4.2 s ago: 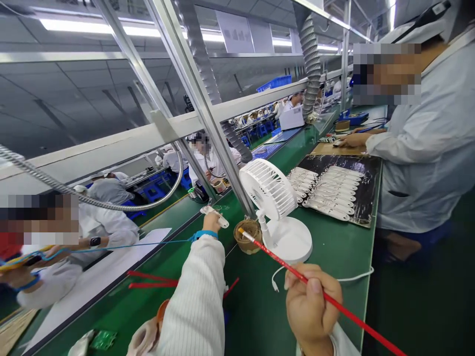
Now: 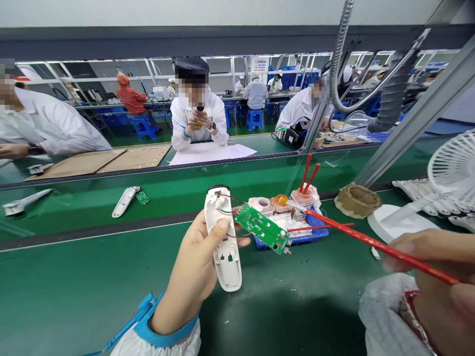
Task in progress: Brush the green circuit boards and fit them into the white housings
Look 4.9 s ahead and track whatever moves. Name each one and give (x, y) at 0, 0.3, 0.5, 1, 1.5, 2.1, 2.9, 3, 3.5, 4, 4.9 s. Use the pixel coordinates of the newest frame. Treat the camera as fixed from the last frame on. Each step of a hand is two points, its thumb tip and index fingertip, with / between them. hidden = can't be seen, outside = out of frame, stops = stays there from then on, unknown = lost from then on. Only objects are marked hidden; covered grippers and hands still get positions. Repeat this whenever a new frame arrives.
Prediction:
red-handled brush: hidden (376, 226) (354, 228) (307, 227) (295, 223) stops
white housing with green circuit board: (223, 238) (195, 214) (196, 209) (210, 207) (209, 208) (233, 214) (229, 205) (229, 206) (234, 224) (235, 227) (248, 227)
left hand: (230, 216)/(229, 212) (194, 199)/(194, 196) (196, 198)/(197, 195) (212, 194)/(213, 196) (212, 194)/(214, 197) (238, 213)/(230, 222) (223, 209)/(241, 195) (225, 210)/(240, 200) (238, 221)/(249, 205) (237, 213)/(249, 211) (243, 208)/(244, 193)

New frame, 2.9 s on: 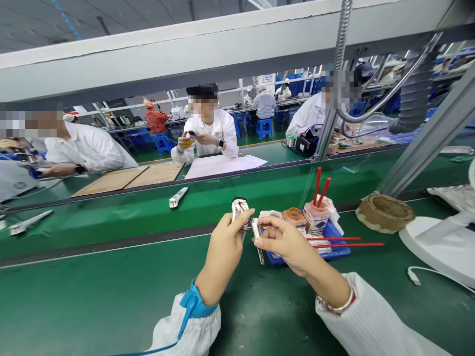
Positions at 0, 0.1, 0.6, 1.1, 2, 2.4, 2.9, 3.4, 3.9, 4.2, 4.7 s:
white housing with green circuit board: (240, 222) (240, 222) (246, 241) (247, 244) (260, 244) (256, 244) (251, 240) (245, 239) (245, 244) (249, 240) (250, 239)
left hand: (234, 225)/(252, 211) (236, 225)/(251, 215) (249, 238)/(260, 221) (248, 229)/(260, 227) (253, 224)/(255, 208) (258, 224)/(238, 202) (252, 220)/(249, 206) (249, 220)/(243, 205) (249, 220)/(247, 212) (251, 221)/(244, 204) (253, 226)/(247, 206)
right hand: (254, 243)/(253, 224) (253, 240)/(253, 222) (256, 227)/(257, 224) (247, 233)/(253, 227) (258, 227)/(258, 220) (255, 231)/(255, 215) (248, 238)/(251, 206) (254, 251)/(239, 237) (254, 247)/(248, 248) (250, 237)/(246, 232) (246, 239)/(247, 234)

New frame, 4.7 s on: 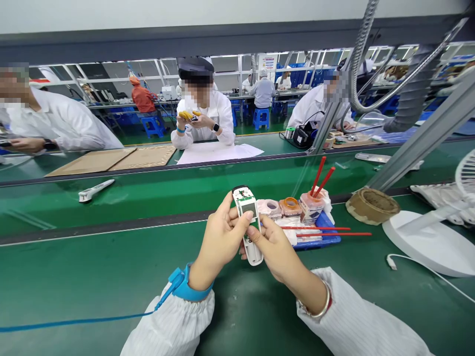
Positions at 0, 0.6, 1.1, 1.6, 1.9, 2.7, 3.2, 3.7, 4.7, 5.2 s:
white housing with green circuit board: (249, 225) (242, 226) (245, 226) (252, 232) (257, 243) (250, 246) (250, 236) (249, 241) (242, 222) (222, 185)
left hand: (254, 213)/(247, 192) (251, 209)/(244, 191) (255, 215)/(245, 192) (256, 213)/(253, 198) (261, 226)/(251, 200) (257, 220)/(246, 194) (255, 210)/(247, 195) (258, 218)/(249, 196) (238, 199)/(239, 195) (226, 170)/(223, 169)
right hand: (245, 225)/(244, 220) (241, 243)/(238, 219) (243, 242)/(241, 220) (248, 223)/(243, 223) (251, 236)/(244, 230) (247, 239)/(238, 241) (244, 225)/(240, 228) (243, 235)/(238, 228) (243, 246)/(238, 214) (287, 270)/(271, 260)

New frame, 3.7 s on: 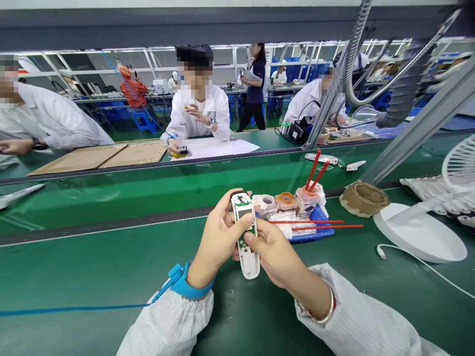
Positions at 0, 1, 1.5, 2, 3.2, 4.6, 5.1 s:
red-handled brush: (298, 222) (298, 222) (298, 222) (298, 222) (320, 240) (286, 176) (343, 215)
white housing with green circuit board: (246, 235) (238, 217) (218, 180) (221, 170) (206, 167) stops
white housing with green circuit board: (321, 158) (321, 158) (321, 158) (321, 158) (321, 158) (268, 161) (248, 158)
left hand: (255, 213)/(245, 191) (234, 194)/(236, 191) (221, 166)/(218, 165) (223, 176)/(212, 165) (214, 209)/(216, 208) (267, 161)/(266, 157) (239, 165)/(241, 163)
right hand: (240, 230)/(234, 224) (239, 241)/(235, 210) (283, 263)/(267, 254) (299, 224)/(291, 227) (301, 228)/(296, 237) (278, 181)/(279, 188) (314, 204)/(308, 206)

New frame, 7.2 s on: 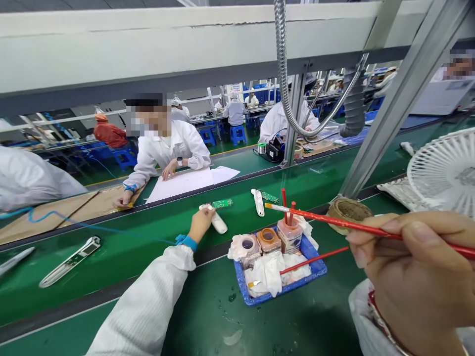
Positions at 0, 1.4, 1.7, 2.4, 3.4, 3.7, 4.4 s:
red-handled brush: (364, 228) (330, 235) (373, 215) (404, 231) hidden hidden hidden
white housing with green circuit board: (215, 219) (193, 246) (239, 202) (262, 210) stops
left hand: (216, 207)/(216, 207) (209, 228)/(204, 216) (246, 185)/(247, 184) unknown
right hand: (401, 227)/(393, 230) (330, 230)/(320, 235) (400, 209)/(390, 216) (436, 223)/(432, 230) unknown

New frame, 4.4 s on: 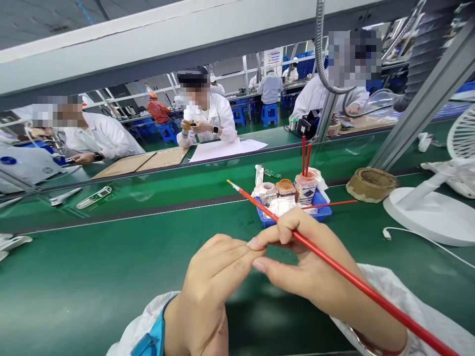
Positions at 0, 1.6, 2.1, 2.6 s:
red-handled brush: (327, 259) (294, 255) (289, 242) (298, 230)
left hand: outside/(271, 259) (195, 285)/(275, 268) (198, 249)/(271, 257) unknown
right hand: (262, 263)/(288, 249) (260, 250)/(266, 255) (242, 240)/(265, 236) (243, 237)/(263, 228)

